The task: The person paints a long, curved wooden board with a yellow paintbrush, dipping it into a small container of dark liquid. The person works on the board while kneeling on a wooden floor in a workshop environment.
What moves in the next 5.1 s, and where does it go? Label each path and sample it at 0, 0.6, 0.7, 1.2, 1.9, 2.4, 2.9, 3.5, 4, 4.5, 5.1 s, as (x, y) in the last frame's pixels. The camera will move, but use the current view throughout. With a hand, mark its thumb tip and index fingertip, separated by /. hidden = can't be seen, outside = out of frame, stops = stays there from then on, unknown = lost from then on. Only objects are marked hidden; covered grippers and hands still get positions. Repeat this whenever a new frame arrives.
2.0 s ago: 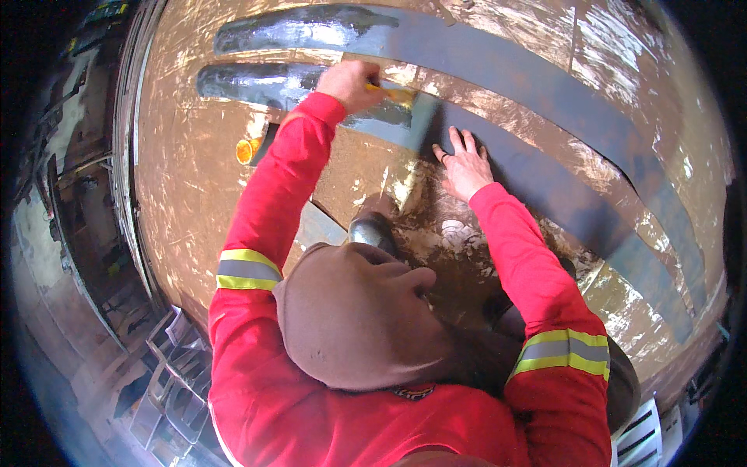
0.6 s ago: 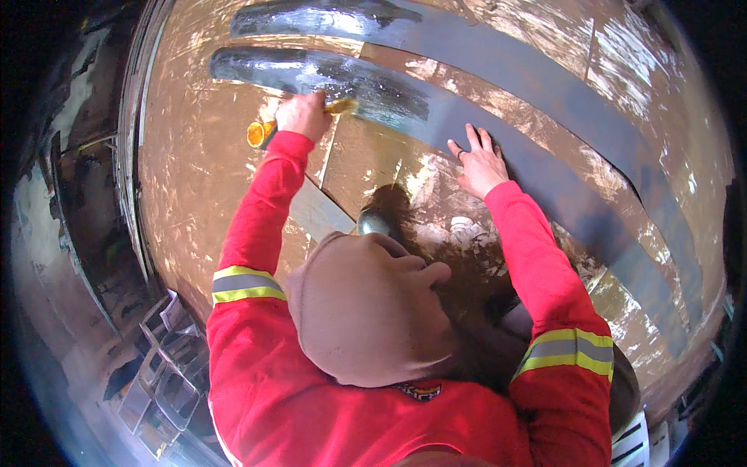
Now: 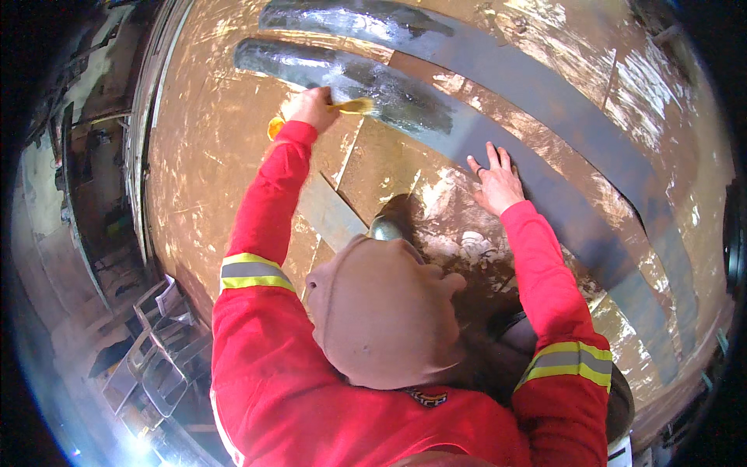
yellow paintbrush: (349, 106) (370, 99) (346, 76) (358, 95) (380, 134) (374, 136) (407, 133) (383, 153) (362, 178) (406, 112) (413, 95)
left hand: (336, 109)/(327, 101) (358, 97)/(349, 90) (334, 77)/(326, 70) (407, 81)/(408, 76) (380, 142)/(368, 140) (363, 138)/(352, 137) (393, 125)/(382, 123) (369, 142)/(356, 142) (357, 177)/(348, 173) (396, 111)/(391, 112) (401, 87)/(398, 87)
right hand: (480, 192)/(471, 159) (479, 195)/(472, 160) (480, 194)/(472, 160) (487, 187)/(475, 150) (492, 172)/(473, 140) (491, 169)/(470, 136) (495, 171)/(473, 136) (483, 161)/(468, 131) (456, 170)/(446, 152) (481, 178)/(473, 161) (485, 190)/(469, 159)

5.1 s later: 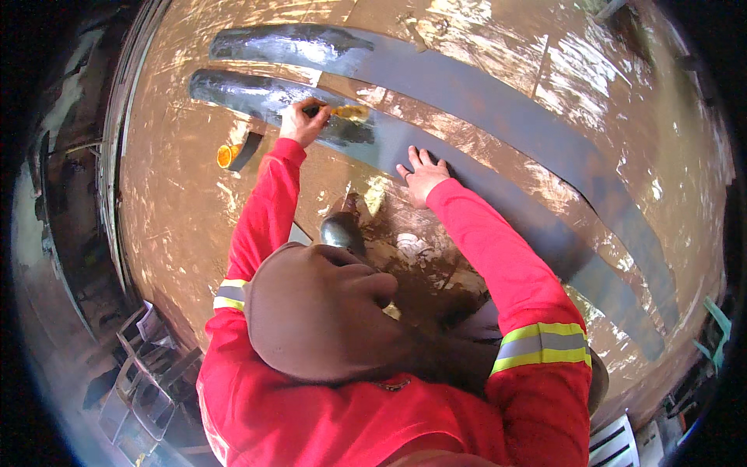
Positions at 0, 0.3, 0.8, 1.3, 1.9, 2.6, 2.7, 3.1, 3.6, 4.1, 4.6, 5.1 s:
yellow paintbrush: (341, 112) (312, 94) (298, 133) (321, 150) (209, 162) (213, 175) (218, 178) (227, 174) (198, 178) (126, 192) (214, 192) (69, 181)
left hand: (328, 107)/(327, 107) (315, 97)/(309, 94) (294, 139)/(289, 137) (313, 155)/(308, 153) (200, 159)/(197, 163) (195, 190)/(200, 188) (202, 196)/(206, 192) (221, 197)/(224, 192) (203, 199)/(205, 199) (140, 215)/(143, 211) (218, 206)/(216, 211) (88, 203)/(90, 196)
right hand: (416, 193)/(401, 165) (420, 197)/(401, 166) (419, 200)/(402, 165) (422, 196)/(404, 166) (449, 125)/(448, 106) (482, 118)/(482, 93) unknown

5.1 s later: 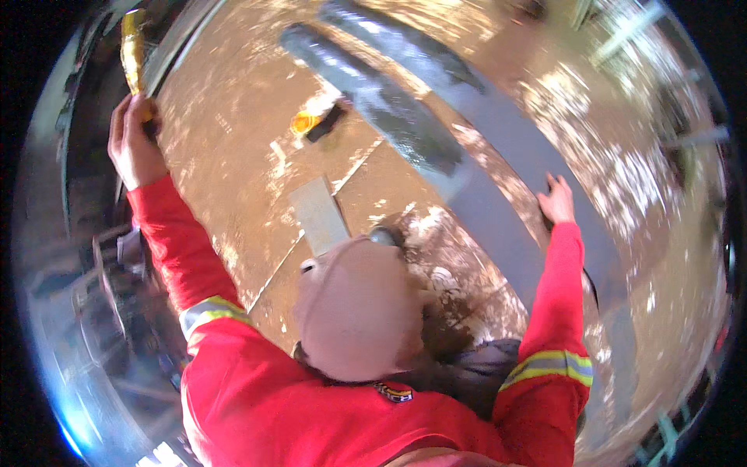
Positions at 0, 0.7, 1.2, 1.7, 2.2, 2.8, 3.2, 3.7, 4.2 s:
yellow paintbrush: (133, 61) (460, 80) (505, 119) (481, 71) (489, 78) (473, 83) (449, 66) (455, 63) (502, 98)
small brown scrap of debris: hidden (515, 103) (508, 92) (500, 78) (502, 83) (578, 109) stops
left hand: (143, 98)/(148, 92) (452, 72)/(451, 69) (496, 110)/(493, 102) (469, 68)/(462, 60) (473, 75)/(466, 68) (466, 83)/(462, 74) (444, 59)/(443, 57) (454, 50)/(450, 47) (500, 88)/(496, 79)
right hand: (538, 195)/(547, 173) (526, 200)/(538, 174) (525, 197)/(537, 174) (538, 146)/(542, 141) (509, 95)/(511, 91) (574, 140)/(577, 143) (524, 200)/(527, 179) (520, 196)/(519, 179) (520, 196)/(519, 178)

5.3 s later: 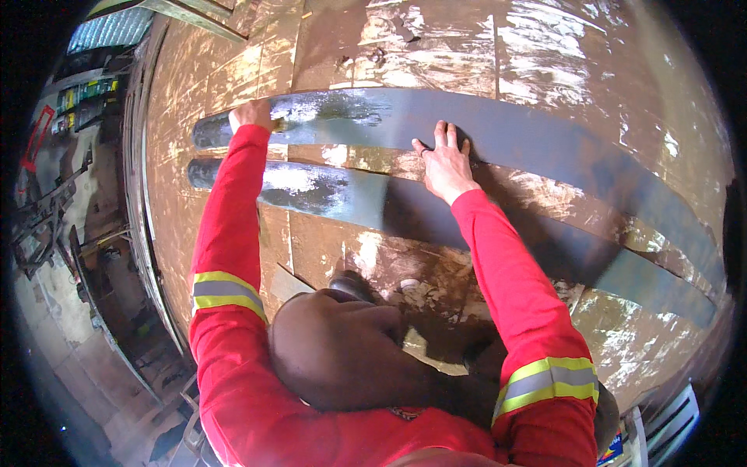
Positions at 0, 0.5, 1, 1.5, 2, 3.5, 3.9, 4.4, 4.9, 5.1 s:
yellow paintbrush: (278, 123) (324, 123) (308, 134) (370, 123) (328, 128) (336, 110) (342, 111) (313, 132) (348, 128) (358, 117)
left hand: (281, 114)/(271, 107) (307, 122)/(300, 120) (293, 136)/(289, 133) (352, 128)/(341, 124) (309, 139)/(307, 132) (322, 114)/(305, 113) (328, 112)/(322, 107) (294, 130)/(290, 126) (336, 129)/(326, 125) (341, 124)/(327, 121)

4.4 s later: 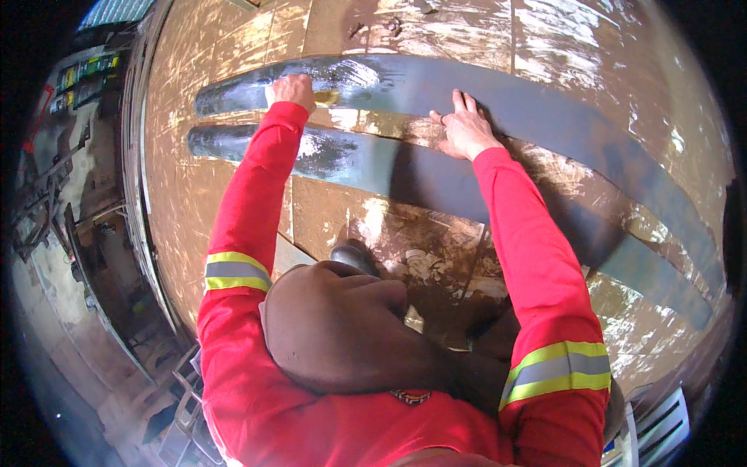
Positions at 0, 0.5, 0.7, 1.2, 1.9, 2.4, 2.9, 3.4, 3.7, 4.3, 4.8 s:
yellow paintbrush: (323, 97) (360, 93) (371, 82) (368, 83) (363, 85) (363, 102) (346, 91) (376, 70) (286, 98) (259, 104) (217, 264)
left hand: (304, 93)/(300, 90) (348, 93)/(337, 89) (354, 88)/(339, 85) (294, 61)/(296, 59) (343, 83)/(335, 77) (350, 91)/(346, 85) (333, 83)/(327, 76) (355, 71)/(344, 65) (273, 97)/(272, 91) (256, 121)/(249, 121) (232, 271)/(232, 268)
right hand: (444, 142)/(435, 118) (441, 136)/(441, 120) (442, 136)/(440, 120) (444, 145)/(435, 116) (443, 139)/(438, 121) (447, 142)/(434, 119) (445, 144)/(436, 118) (449, 142)/(438, 117) (443, 143)/(443, 122) (454, 136)/(444, 111) (284, 199)/(278, 175)

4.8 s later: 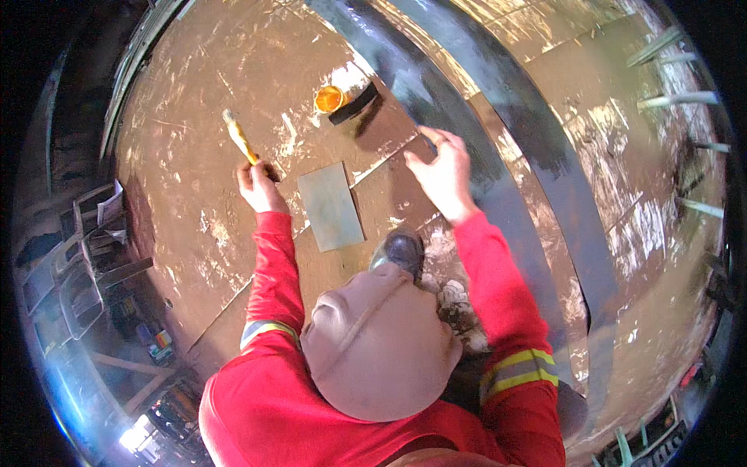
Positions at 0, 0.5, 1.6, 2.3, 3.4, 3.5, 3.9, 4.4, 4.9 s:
yellow paintbrush: (242, 140) (290, 139) (293, 132) (310, 148) (423, 292) (429, 284) (438, 263) (433, 245) (420, 249)
small yellow cup: (330, 99) (330, 99) (326, 104) (373, 142) (448, 263) (446, 256) (443, 249) (437, 249) (437, 249)
short black strip: (354, 105) (354, 108) (344, 101) (394, 149) (472, 282) (469, 277) (463, 271) (473, 275) (473, 275)
left hand: (256, 162)/(256, 158) (308, 146)/(308, 147) (307, 139)/(309, 139) (316, 158)/(320, 156) (396, 312)/(397, 304) (405, 295)/(408, 284) (419, 259)/(418, 253) (423, 241)/(422, 233) (402, 249)/(399, 241)
right hand: (411, 157)/(425, 130) (353, 127)/(375, 99) (344, 123)/(340, 94) (372, 166)/(385, 136) (436, 270)/(456, 246) (434, 262)/(454, 242) (429, 254)/(456, 230) (512, 286)/(526, 272) (542, 340)/(555, 315)

